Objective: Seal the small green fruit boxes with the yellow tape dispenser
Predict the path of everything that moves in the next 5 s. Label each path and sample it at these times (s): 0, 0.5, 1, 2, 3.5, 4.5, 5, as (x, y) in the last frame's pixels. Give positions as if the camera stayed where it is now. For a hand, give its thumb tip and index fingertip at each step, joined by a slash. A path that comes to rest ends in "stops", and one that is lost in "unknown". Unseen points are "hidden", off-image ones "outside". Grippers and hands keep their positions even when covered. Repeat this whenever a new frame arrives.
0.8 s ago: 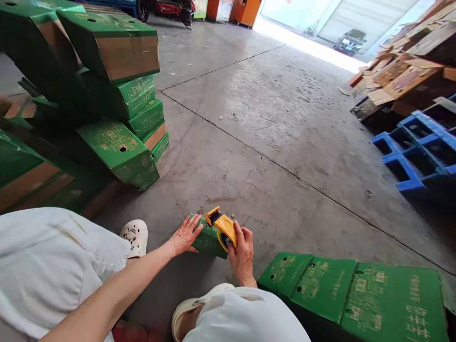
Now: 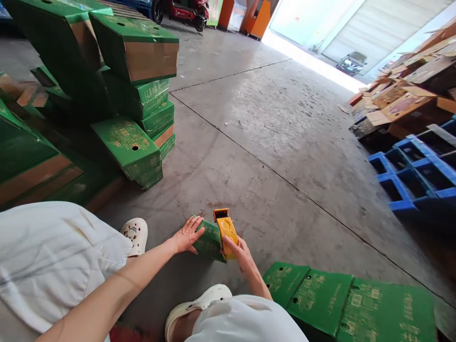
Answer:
small green fruit box: (208, 240) (210, 238) (208, 239) (211, 238) (202, 245) (201, 244) (199, 238)
yellow tape dispenser: (226, 232) (232, 228) (231, 230) (252, 224) (217, 235) (210, 235) (209, 235)
left hand: (195, 253)/(205, 229) (193, 250)/(205, 227) (194, 243)/(206, 227) (195, 246)/(205, 230) (192, 252)/(206, 224) (194, 248)/(206, 220) (200, 210)/(200, 220)
right hand: (224, 235)/(221, 236) (226, 239)/(228, 239) (225, 240)/(227, 242) (246, 228)/(247, 233) (218, 241)/(217, 241) (211, 236)/(209, 238) (211, 235)/(211, 246)

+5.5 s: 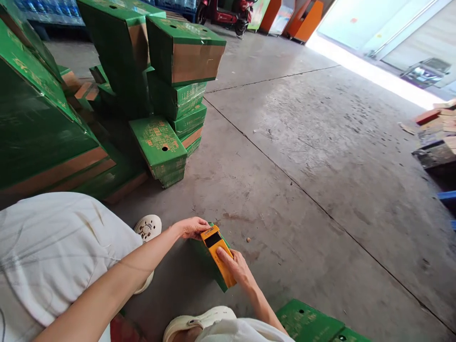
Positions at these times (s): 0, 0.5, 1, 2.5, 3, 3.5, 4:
yellow tape dispenser: (224, 258) (226, 259) (227, 260) (229, 271) (226, 268) stops
left hand: (214, 228)/(208, 231) (220, 242)/(217, 245) (220, 248)/(218, 246) (201, 215)/(196, 216) (198, 213)/(193, 217) (202, 225)/(200, 228) (202, 242)/(212, 223)

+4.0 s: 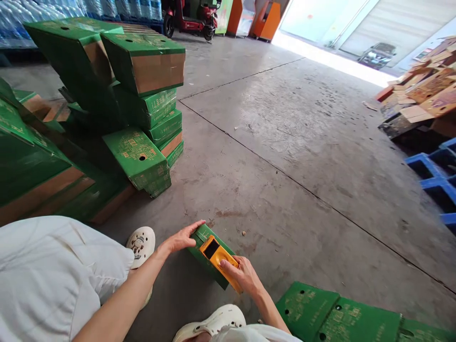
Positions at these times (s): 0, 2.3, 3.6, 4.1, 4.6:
small green fruit box: (209, 254) (219, 261) (215, 263) (210, 261) (210, 262)
yellow tape dispenser: (221, 262) (247, 292) hidden hidden (237, 299)
left hand: (196, 243)/(204, 221) (199, 264)/(218, 239) (203, 284)/(231, 260) (209, 293)/(239, 272) (210, 296)/(239, 271)
right hand: (220, 259)/(229, 271) (241, 285)/(257, 300) unknown

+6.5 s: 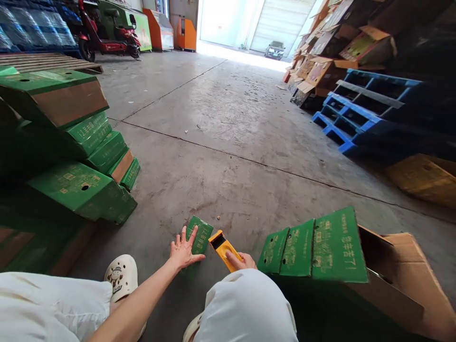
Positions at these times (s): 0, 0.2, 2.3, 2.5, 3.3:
yellow tape dispenser: (226, 251) (225, 249) (222, 259) (221, 259) (218, 259)
left hand: (202, 256)/(194, 227) (195, 236)/(191, 228) (182, 229)/(180, 233) (183, 230)/(182, 232) (190, 231)/(184, 227)

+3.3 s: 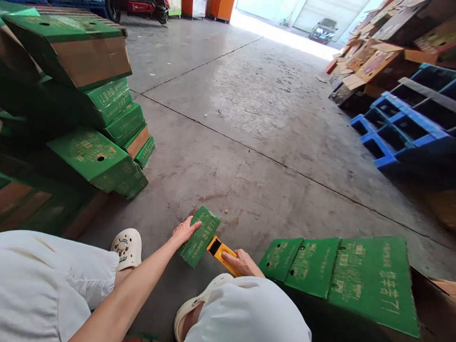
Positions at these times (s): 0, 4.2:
yellow tape dispenser: (224, 256) (214, 249)
left hand: (198, 221)/(192, 215) (182, 233)/(182, 213)
right hand: (223, 254)/(234, 265) (216, 256)/(223, 265)

